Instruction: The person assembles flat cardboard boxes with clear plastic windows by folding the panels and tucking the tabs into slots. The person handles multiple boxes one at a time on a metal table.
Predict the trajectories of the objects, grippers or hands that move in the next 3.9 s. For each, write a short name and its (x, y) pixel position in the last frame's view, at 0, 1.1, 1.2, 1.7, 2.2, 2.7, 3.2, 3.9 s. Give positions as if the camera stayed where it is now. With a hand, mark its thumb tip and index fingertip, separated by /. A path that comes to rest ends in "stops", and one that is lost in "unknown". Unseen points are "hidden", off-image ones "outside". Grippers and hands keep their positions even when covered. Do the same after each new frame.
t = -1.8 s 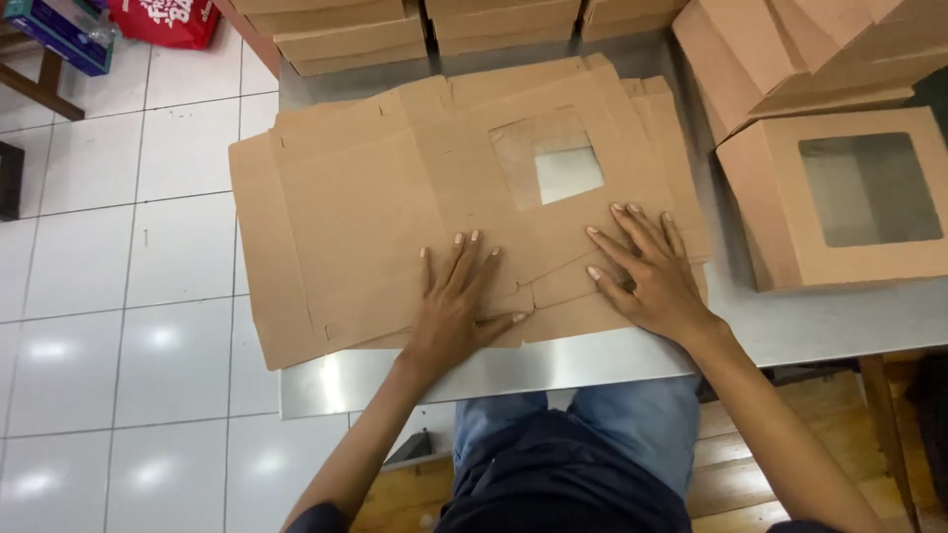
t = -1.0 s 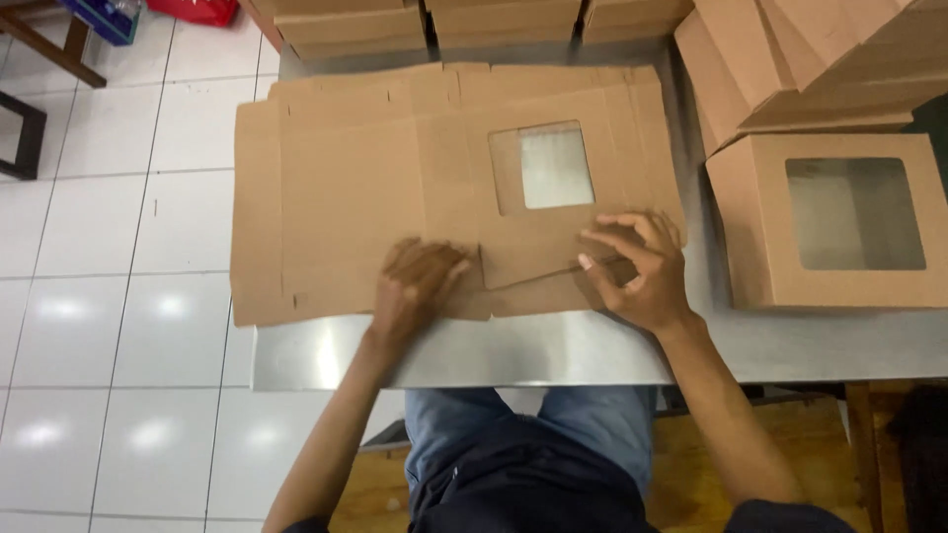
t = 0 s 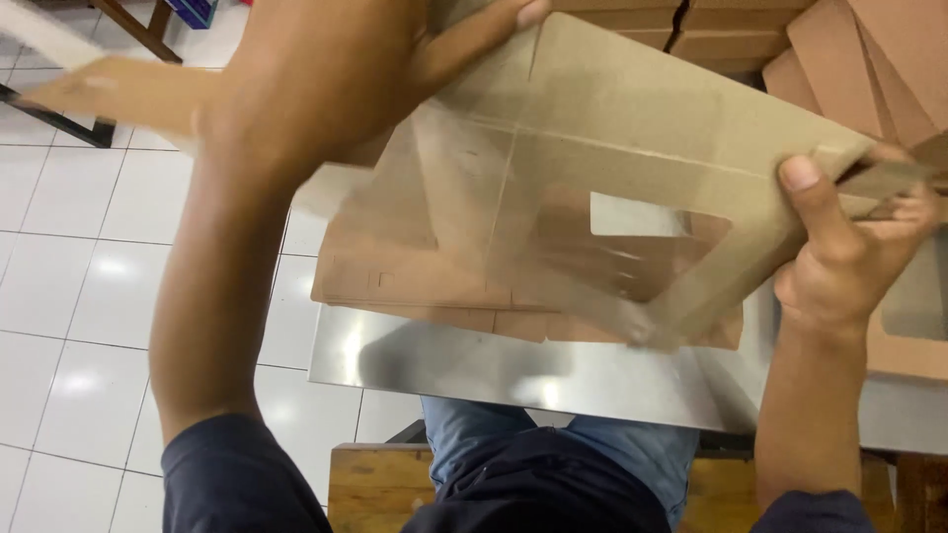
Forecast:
flat cardboard box blank with window: (481, 185) (469, 238) (468, 234) (475, 220) (478, 228) (480, 226) (504, 234) (509, 230)
left hand: (525, 9)/(409, 10) (568, 276)/(549, 187) (569, 271)/(549, 184) (562, 242)/(546, 170) (409, 182)/(390, 151) (363, 183)/(324, 152) (392, 184)/(350, 156) (619, 270)/(619, 198)
right hand: (797, 160)/(828, 169) (646, 187)/(659, 158) (652, 188)/(665, 158) (606, 201)/(612, 162) (558, 226)/(571, 183) (463, 211)/(471, 178) (623, 207)/(649, 177) (647, 202)/(655, 170)

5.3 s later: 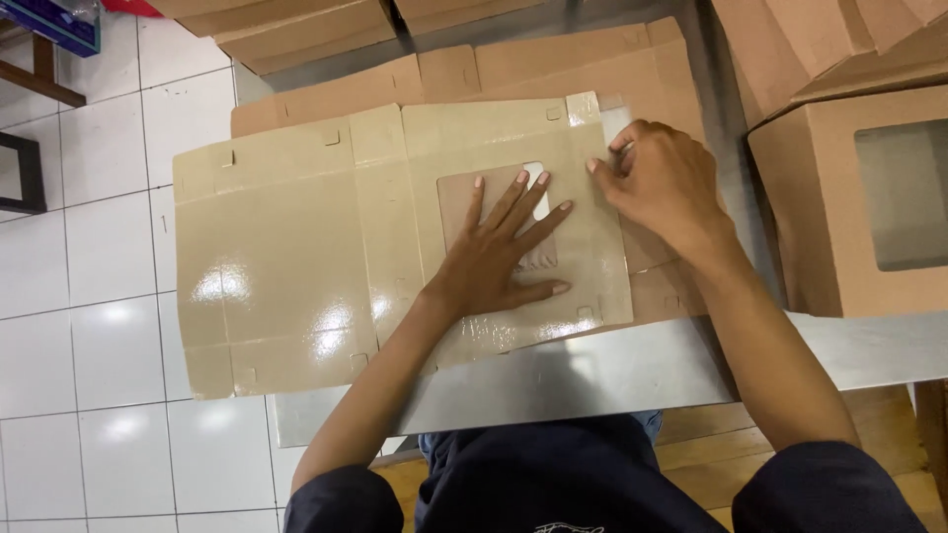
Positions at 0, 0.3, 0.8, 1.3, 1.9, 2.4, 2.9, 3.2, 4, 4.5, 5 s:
flat cardboard box blank with window: (397, 241) (399, 242) (400, 246) (394, 252) (392, 255) (386, 252) (381, 251) (378, 252) (379, 260) (381, 251) (380, 246)
left hand: (567, 291)/(572, 208) (568, 292)/(573, 209) (568, 291)/(573, 208) (568, 288)/(571, 206) (575, 294)/(551, 189) (568, 300)/(546, 188) (560, 307)/(542, 196) (558, 306)/(540, 191) (562, 313)/(542, 202) (559, 308)/(542, 190) (560, 307)/(542, 191)
right hand: (595, 169)/(612, 163) (601, 178)/(616, 166) (592, 178)/(615, 162) (569, 176)/(588, 188) (565, 212)/(555, 203) (559, 135)/(573, 119) (551, 166)/(564, 119) (561, 222)/(577, 160) (580, 290)/(596, 233) (558, 169)/(584, 128) (557, 160)/(584, 115)

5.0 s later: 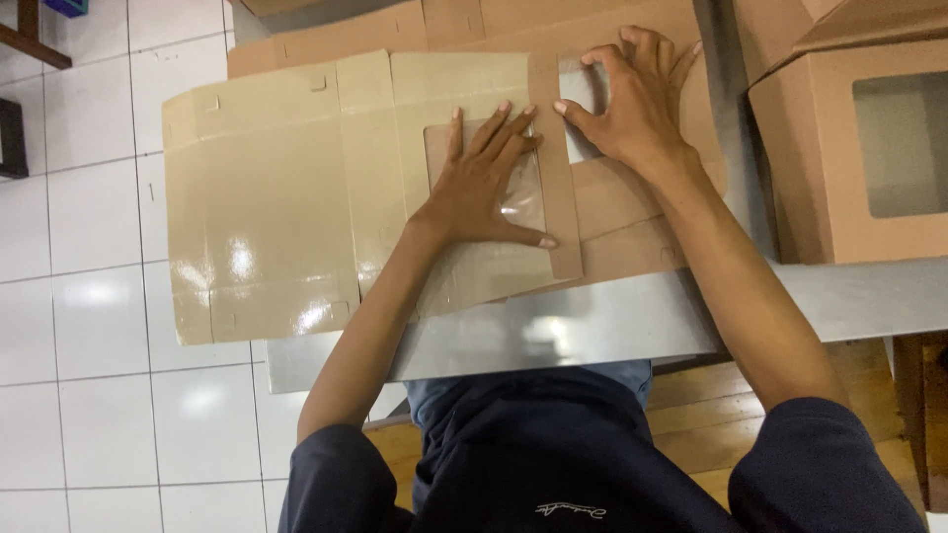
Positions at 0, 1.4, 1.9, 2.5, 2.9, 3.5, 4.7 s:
flat cardboard box blank with window: (376, 190) (373, 192) (372, 197) (325, 153) (342, 167) (389, 190) (378, 191)
left hand: (556, 252)/(541, 138) (520, 338)/(502, 213) (424, 246)/(455, 206) unknown
right hand: (557, 109)/(586, 63) (589, 169)/(577, 164) (556, 187)/(561, 153) (621, 127)/(652, 167) (597, 127)/(599, 139) (585, 147)/(607, 119) (576, 122)/(569, 110)

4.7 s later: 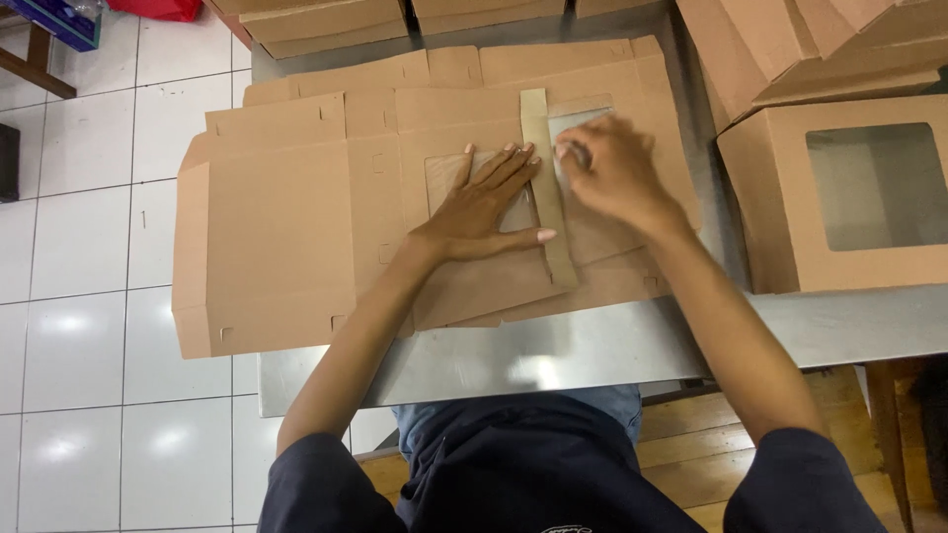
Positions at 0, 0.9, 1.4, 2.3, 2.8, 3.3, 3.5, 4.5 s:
flat cardboard box blank with window: (379, 216) (371, 209) (366, 213) (366, 209) (359, 207) (362, 211) (359, 215) (365, 210)
left hand: (555, 243)/(540, 163) (547, 265)/(534, 159) (532, 265)/(530, 157) stops
right hand: (564, 159)/(558, 148) (549, 211)/(579, 166) (551, 268)/(569, 197) (536, 122)/(561, 117) (544, 207)/(553, 166) (543, 262)/(551, 212) (551, 244)/(556, 203) (546, 134)/(571, 107)

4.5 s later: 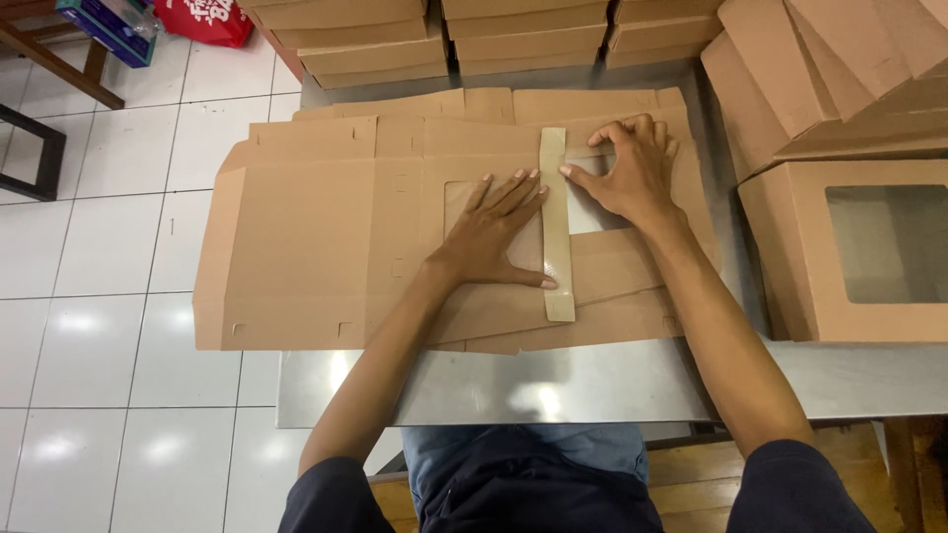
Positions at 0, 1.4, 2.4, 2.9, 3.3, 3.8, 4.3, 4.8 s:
flat cardboard box blank with window: (394, 232) (393, 233) (377, 254) (393, 244) (349, 225) (391, 212) (389, 218) (386, 224)
left hand: (553, 293)/(549, 190) (554, 288)/(535, 175) (486, 326)/(513, 286) (530, 188)/(538, 157) unknown
right hand: (570, 173)/(595, 149) (562, 188)/(571, 149) (559, 243)/(547, 224) (565, 231)/(628, 267) (579, 187)/(582, 219) (558, 194)/(561, 207) (576, 212)/(584, 175) (578, 234)/(561, 205)

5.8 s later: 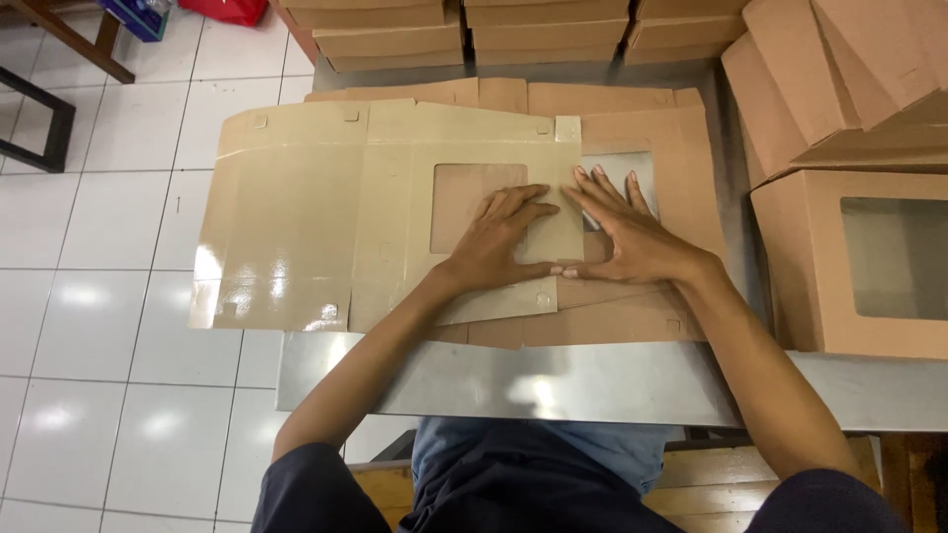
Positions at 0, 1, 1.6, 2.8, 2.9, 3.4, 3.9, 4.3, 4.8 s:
left hand: (557, 271)/(556, 211) (558, 269)/(556, 207) (554, 267)/(555, 207) (555, 269)/(555, 208) (554, 268)/(554, 208) (554, 263)/(551, 209) (571, 158)/(565, 119) (570, 220)/(564, 179) (569, 219)/(561, 178)
right hand: (565, 284)/(563, 189) (574, 283)/(559, 199) (547, 288)/(552, 197) (550, 286)/(555, 199) (551, 286)/(555, 200) (574, 280)/(560, 206) (567, 271)/(561, 206) (578, 172)/(592, 130) (558, 166)/(579, 106)

